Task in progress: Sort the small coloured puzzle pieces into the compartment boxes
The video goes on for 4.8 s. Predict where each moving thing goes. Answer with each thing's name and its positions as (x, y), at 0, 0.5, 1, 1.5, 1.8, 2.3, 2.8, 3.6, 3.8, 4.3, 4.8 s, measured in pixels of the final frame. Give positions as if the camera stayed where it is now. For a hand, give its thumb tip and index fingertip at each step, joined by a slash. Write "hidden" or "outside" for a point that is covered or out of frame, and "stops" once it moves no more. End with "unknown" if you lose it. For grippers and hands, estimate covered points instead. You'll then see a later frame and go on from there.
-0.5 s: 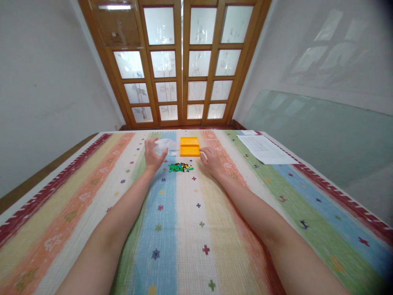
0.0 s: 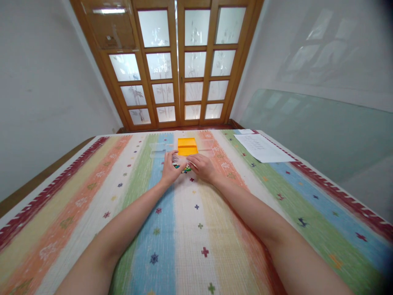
clear plastic hinged box: (179, 160) (181, 162) (187, 157) (142, 150) stops
left hand: (186, 164)/(179, 152) (187, 165)/(181, 154) (183, 165)/(183, 155) (142, 150)/(135, 142) (134, 156)/(128, 151) (137, 156)/(138, 157) (142, 158)/(144, 158) (146, 159)/(147, 156) (146, 159)/(147, 156) (146, 158)/(146, 154) (180, 175)/(180, 161)
right hand: (189, 164)/(185, 161) (192, 161)/(187, 158) (201, 152)/(197, 151) (198, 155)/(195, 153) (197, 156)/(194, 154) (196, 157)/(193, 157) (196, 158)/(194, 159) (195, 159)/(193, 160) (195, 159)/(193, 161) (194, 161)/(192, 161) (185, 175)/(185, 164)

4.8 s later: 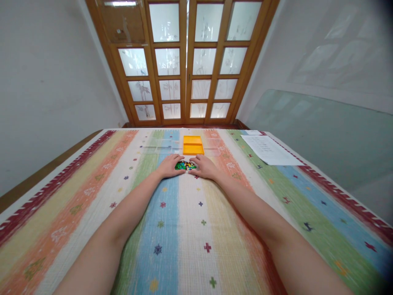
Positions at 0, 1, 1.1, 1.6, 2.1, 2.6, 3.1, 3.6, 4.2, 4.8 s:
left hand: (185, 172)/(185, 159) (184, 167)/(185, 161) (184, 168)/(185, 160) (178, 166)/(181, 159) stops
right hand: (189, 173)/(190, 162) (187, 167)/(189, 162) (187, 167)/(188, 161) (192, 167)/(192, 160) (193, 165)/(193, 160) (193, 164)/(193, 160) (193, 163)/(193, 162) (200, 161)/(201, 162) (204, 164)/(202, 161) (203, 165)/(201, 161)

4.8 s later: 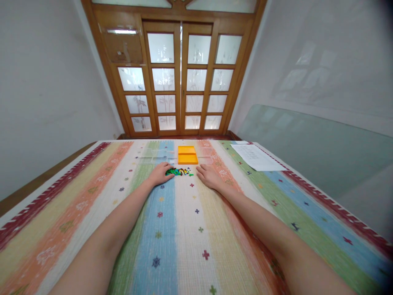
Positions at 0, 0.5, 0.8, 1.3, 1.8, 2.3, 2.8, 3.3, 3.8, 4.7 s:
left hand: (174, 175)/(175, 169) (164, 179)/(166, 170) (137, 177)/(134, 170) (134, 178)/(130, 170) (140, 178)/(139, 172) (158, 183)/(158, 171) (158, 183)/(158, 171) (160, 182)/(160, 171) (172, 177)/(171, 167) (172, 179)/(176, 170)
right hand: (198, 174)/(196, 170) (205, 178)/(204, 171) (219, 173)/(221, 168) (219, 174)/(221, 168) (218, 173)/(219, 170) (199, 179)/(199, 170) (198, 181)/(198, 171) (196, 180)/(195, 172) (192, 173)/(193, 172) (187, 169)/(185, 169)

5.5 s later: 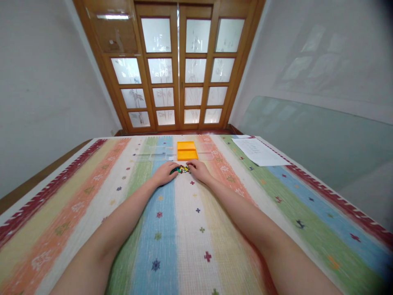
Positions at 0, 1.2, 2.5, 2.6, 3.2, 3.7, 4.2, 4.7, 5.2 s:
small green puzzle piece: hidden hidden (140, 153) (142, 153) (146, 155) stops
left hand: (178, 173)/(182, 166) (175, 175)/(177, 174) (141, 157)/(142, 153) (143, 158)/(143, 153) (146, 160)/(147, 153) (152, 161)/(154, 157) (161, 169)/(165, 168) (161, 167)/(163, 166) (163, 168)/(166, 165)
right hand: (189, 165)/(185, 165) (188, 169)/(185, 167) (188, 170)/(185, 167) (188, 169)/(185, 167) (188, 170)/(185, 168) (188, 170)/(185, 167) (188, 170)/(185, 168) (188, 170)/(185, 168) (184, 174)/(180, 172)

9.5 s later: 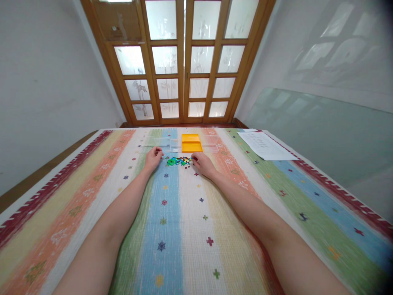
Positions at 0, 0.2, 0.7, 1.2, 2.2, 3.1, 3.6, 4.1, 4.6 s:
small green puzzle piece: (161, 151) (160, 151) (156, 150) (150, 148) (151, 148) hidden hidden (151, 147) (151, 147)
small dark puzzle piece: hidden hidden hidden hidden (190, 159) (209, 147) stops
left hand: (162, 153)/(162, 152) (159, 153)/(160, 151) (155, 151)/(156, 149) (151, 150)/(150, 148) (150, 150)/(148, 144) (154, 152)/(156, 148) (157, 153)/(160, 151) (167, 159)/(169, 159) (167, 163)/(171, 161)
right hand: (194, 160)/(192, 161) (194, 160)/(192, 161) (194, 161)/(192, 162) (194, 161)/(191, 162) (193, 161)/(189, 162) (211, 151)/(208, 146) (209, 152)/(207, 146) (197, 161)/(193, 162) (193, 163)/(190, 163)

